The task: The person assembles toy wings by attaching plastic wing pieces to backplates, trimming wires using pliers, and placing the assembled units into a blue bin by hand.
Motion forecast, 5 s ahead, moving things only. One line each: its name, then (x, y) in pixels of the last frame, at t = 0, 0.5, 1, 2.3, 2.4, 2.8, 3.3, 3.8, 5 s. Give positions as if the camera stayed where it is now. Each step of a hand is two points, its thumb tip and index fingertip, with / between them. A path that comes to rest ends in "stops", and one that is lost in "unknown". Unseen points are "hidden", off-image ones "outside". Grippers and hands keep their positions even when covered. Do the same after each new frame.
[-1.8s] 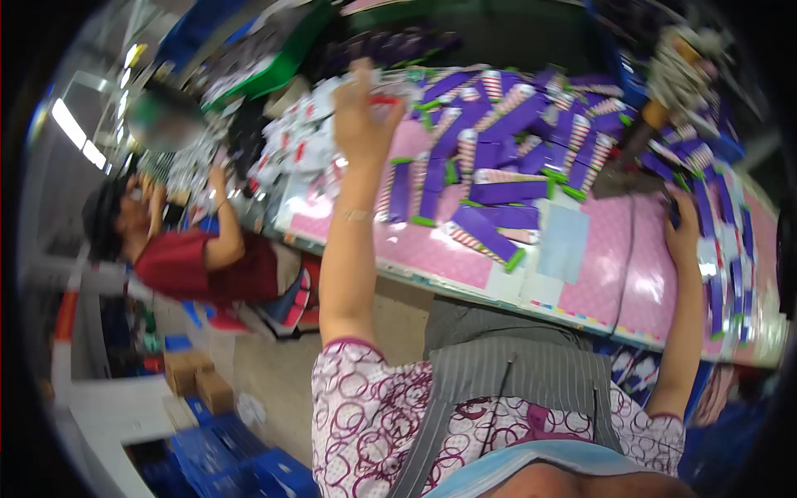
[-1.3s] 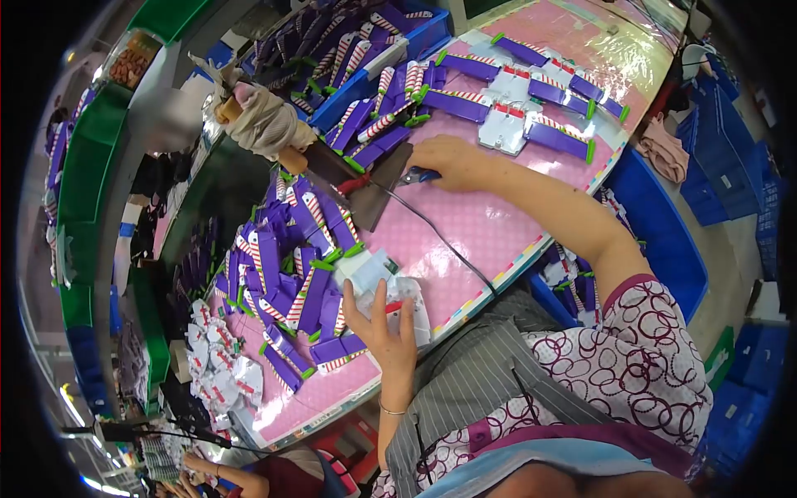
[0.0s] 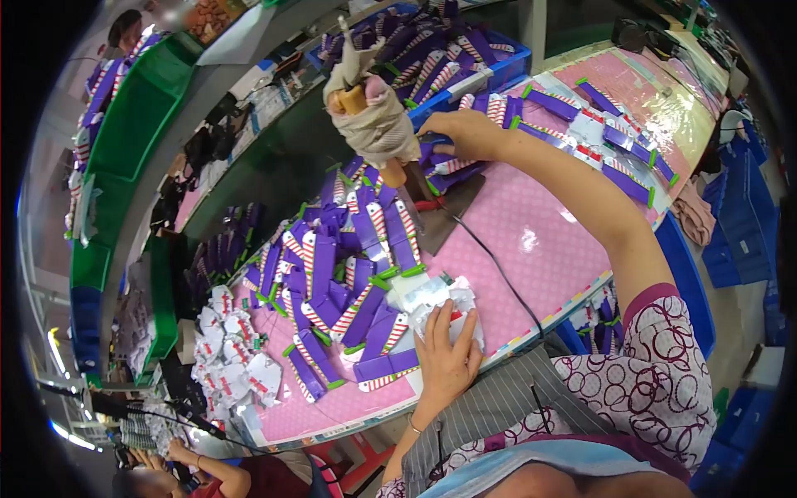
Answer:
blue-handled pliers: (431, 141) (490, 117) (546, 251) (514, 338) (513, 337) (524, 337) (520, 340) (526, 317) (485, 299)
white backplate with red bar: (451, 319) (450, 323) hidden (479, 322) (464, 323) (456, 326) (465, 322) (467, 337) (440, 327)
purple striped toy wing: hidden (467, 113) (494, 296) (531, 292) (523, 293) (523, 299) (526, 298) (513, 326) (486, 321)
left hand: (472, 341)/(474, 313) (474, 342)/(466, 320) (467, 346)/(463, 334) (470, 330)/(424, 303) (468, 332)/(426, 303) (422, 324)/(394, 301) (473, 327)/(419, 299) (472, 337)/(434, 301) (473, 344)/(453, 311)
right hand: (437, 151)/(424, 133) (475, 115)/(476, 96) (529, 261)/(515, 251) (516, 327)/(514, 321) (516, 328)/(511, 322) (511, 330)/(513, 320) (513, 327)/(510, 321) (513, 322)/(505, 310) (474, 309)/(461, 292)

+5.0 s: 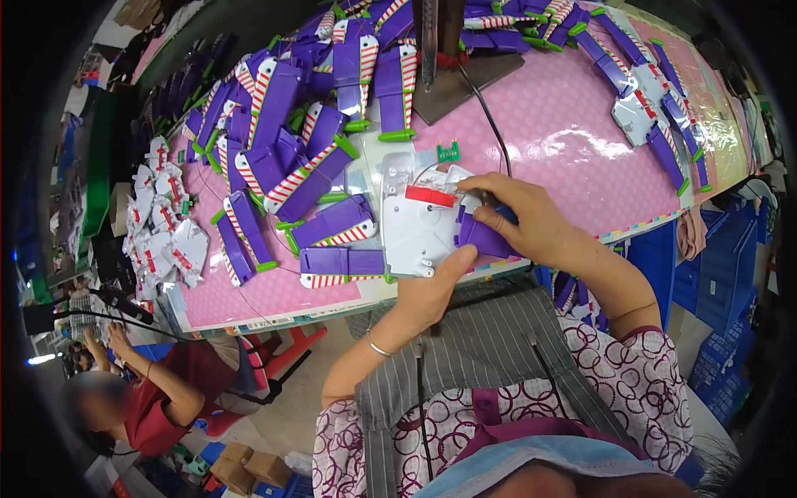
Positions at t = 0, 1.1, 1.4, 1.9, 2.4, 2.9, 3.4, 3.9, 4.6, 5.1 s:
blue-handled pliers: (496, 204) (475, 164) (472, 163) (462, 134) (449, 95) (450, 96) (450, 97) (465, 103) (517, 143) (552, 175)
white backplate with red bar: (423, 222) (401, 195) (401, 191) (401, 159) (399, 99) (407, 91) (409, 92) (402, 129) (512, 235) (512, 235)
purple striped toy wing: (489, 234) (479, 216) (480, 215) (472, 203) (477, 142) (486, 136) (486, 134) (487, 150) (553, 224) (553, 224)
purple striped toy wing: (342, 265) (342, 265) (342, 265) (342, 265) (342, 265) (342, 265) (342, 265) (342, 265) (367, 254) (304, 298)
left hand: (466, 260)/(446, 205) (438, 217)/(410, 183) (439, 216)/(411, 182) (433, 185)/(408, 156) (415, 129)/(395, 104) (427, 124)/(403, 103) (430, 124)/(405, 104) (447, 148)/(418, 128) (359, 263)/(319, 265) (285, 323)/(261, 319)
right hand: (478, 212)/(466, 183) (493, 169)/(492, 153) (499, 165)/(493, 154) (476, 124)/(476, 118) (473, 101)/(471, 88) (471, 105)/(473, 88) (476, 98)/(469, 91) (483, 110)/(476, 97) (541, 179)/(545, 170) (551, 183)/(553, 166)

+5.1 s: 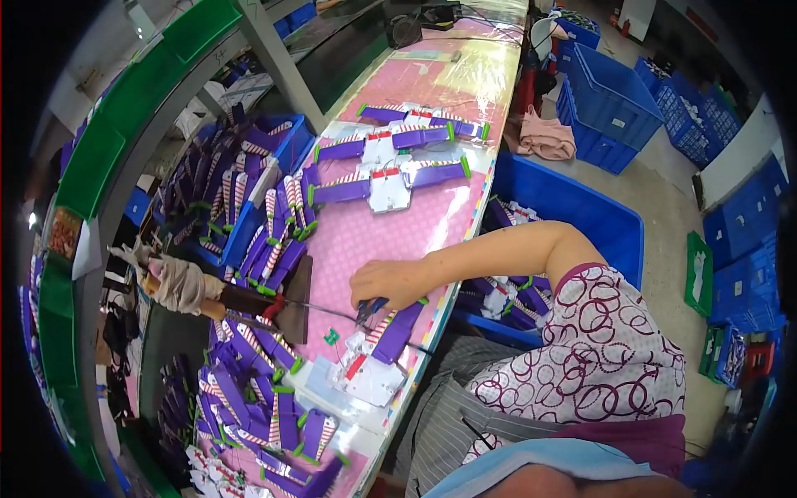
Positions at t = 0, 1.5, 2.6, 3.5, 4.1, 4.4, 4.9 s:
blue-handled pliers: (369, 310) (351, 360) (358, 364) (359, 363) (351, 353) (336, 356) (334, 357)
white backplate with red bar: (367, 375) (367, 375) (367, 375) (367, 375) (355, 399) (351, 389) (338, 396)
purple striped toy wing: (396, 330) (396, 330) (396, 330) (396, 330) (398, 355) (403, 354) (395, 367)
purple striped toy wing: (323, 479) (343, 417) (352, 421) (340, 421) (324, 437) (318, 416) (305, 415)
left hand: (318, 496)/outside (357, 408)/(350, 415) (360, 416)/(350, 420) (355, 407)/(346, 420) (341, 420)/(347, 405) (339, 398)/(337, 385) (324, 398)/(323, 386)
right hand: (374, 312)/(362, 306) (368, 353)/(361, 352) (372, 356)/(358, 359) (367, 359)/(357, 360) (354, 360)/(338, 363) (345, 336)/(336, 333) (342, 340)/(335, 340)

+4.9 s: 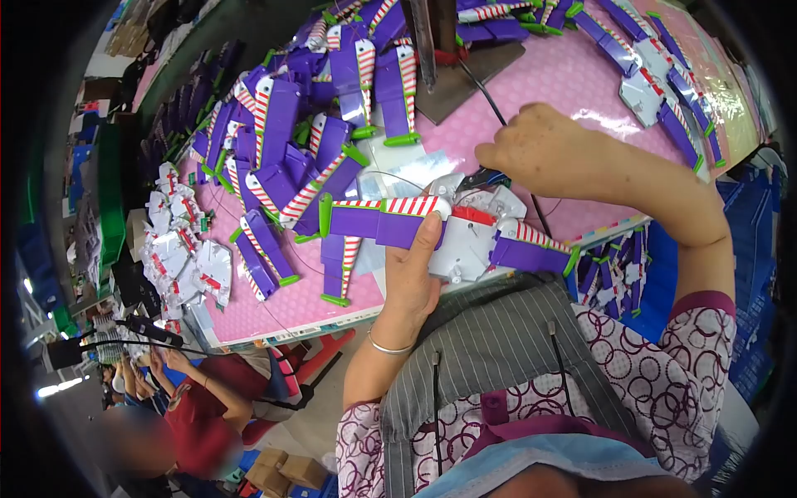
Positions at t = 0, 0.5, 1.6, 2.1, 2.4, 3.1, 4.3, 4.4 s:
blue-handled pliers: (483, 178) (463, 112) (465, 101) (465, 100) (474, 108) (502, 183) (543, 180) (562, 210)
white backplate with red bar: (464, 237) (442, 162) (432, 147) (427, 150) (436, 162) (484, 236) (515, 225) (523, 220)
purple striped toy wing: (533, 250) (524, 195) (524, 187) (521, 187) (530, 191) (557, 250) (566, 256) (573, 252)
purple striped toy wing: (384, 222) (359, 140) (346, 122) (345, 122) (355, 128) (403, 209) (446, 186) (456, 177)
left hand: (430, 218)/(431, 196) (385, 132)/(410, 121) (367, 115)/(414, 104) (369, 113)/(416, 103) (379, 128)/(418, 113) (482, 258)/(464, 205) (479, 239)/(469, 197) (480, 235)/(469, 190)
right hand: (513, 169)/(507, 162) (499, 111)/(491, 103) (498, 121)/(488, 106) (492, 123)/(486, 106) (494, 125)/(487, 109) (533, 190)/(534, 180) (544, 191)/(533, 171) (537, 220)/(520, 197)

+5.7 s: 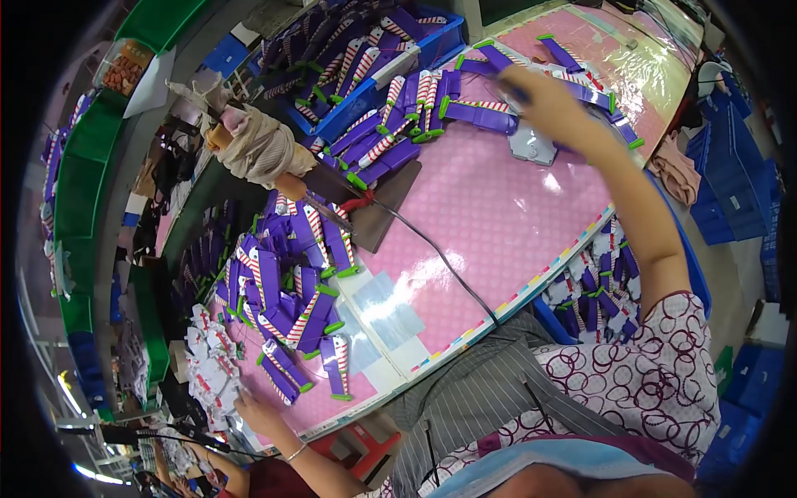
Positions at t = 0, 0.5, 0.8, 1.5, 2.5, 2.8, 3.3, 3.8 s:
blue-handled pliers: (518, 93) (385, 148) (398, 123) (430, 66) (470, 333) (476, 336) (463, 384) (435, 314)
white backplate with red bar: (232, 393) (375, 357) (430, 313) (437, 307) (449, 298) (449, 298) (425, 307) (397, 328)
purple striped toy wing: hidden hidden hidden hidden (465, 341) (454, 361) (448, 410) (480, 287)
left hand: (251, 396)/(243, 391) (350, 386)/(339, 379) (424, 349)/(432, 342) (454, 332)/(442, 302) (440, 325)/(436, 322) (413, 343)/(413, 329) (439, 315)/(433, 282) (397, 336)/(342, 320)
right hand: (511, 103)/(501, 81) (396, 155)/(378, 139) (432, 110)/(419, 93) (417, 85)/(435, 58) (472, 352)/(444, 325) (462, 358)/(454, 339) (461, 411)/(432, 397) (459, 332)/(452, 324)

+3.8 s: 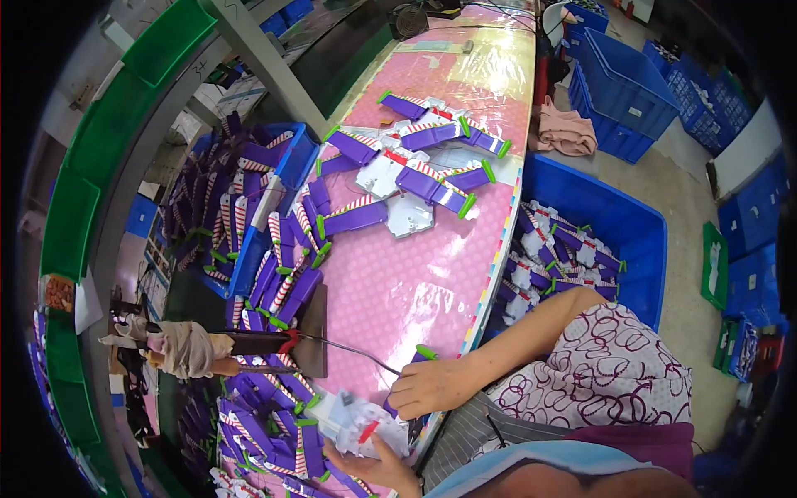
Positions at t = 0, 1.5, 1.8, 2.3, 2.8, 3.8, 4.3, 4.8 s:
blue-handled pliers: (391, 407) (399, 398) (391, 405) (379, 402) (368, 392) (356, 399) (342, 382) (312, 354)
white backplate with red bar: (370, 430) (366, 438) (363, 443) (354, 447) (348, 445) (340, 444) (323, 428) (285, 397)
purple striped toy wing: (417, 367) (405, 414) (395, 420) (383, 422) (385, 423) (376, 422) (375, 421) (341, 381)
left hand: (377, 433)/(326, 441) (372, 439)/(338, 425) (365, 445)/(334, 427) (357, 457)/(330, 434) (370, 443)/(354, 430) (365, 441)/(344, 431) (346, 426)/(329, 417) (306, 398)/(293, 389)
right hand: (419, 411)/(410, 408) (405, 409)/(375, 411) (401, 414)/(365, 413) (382, 412)/(354, 407) (380, 383)/(362, 381) (371, 391)/(354, 386) (343, 366)/(336, 366) (321, 344)/(318, 339)

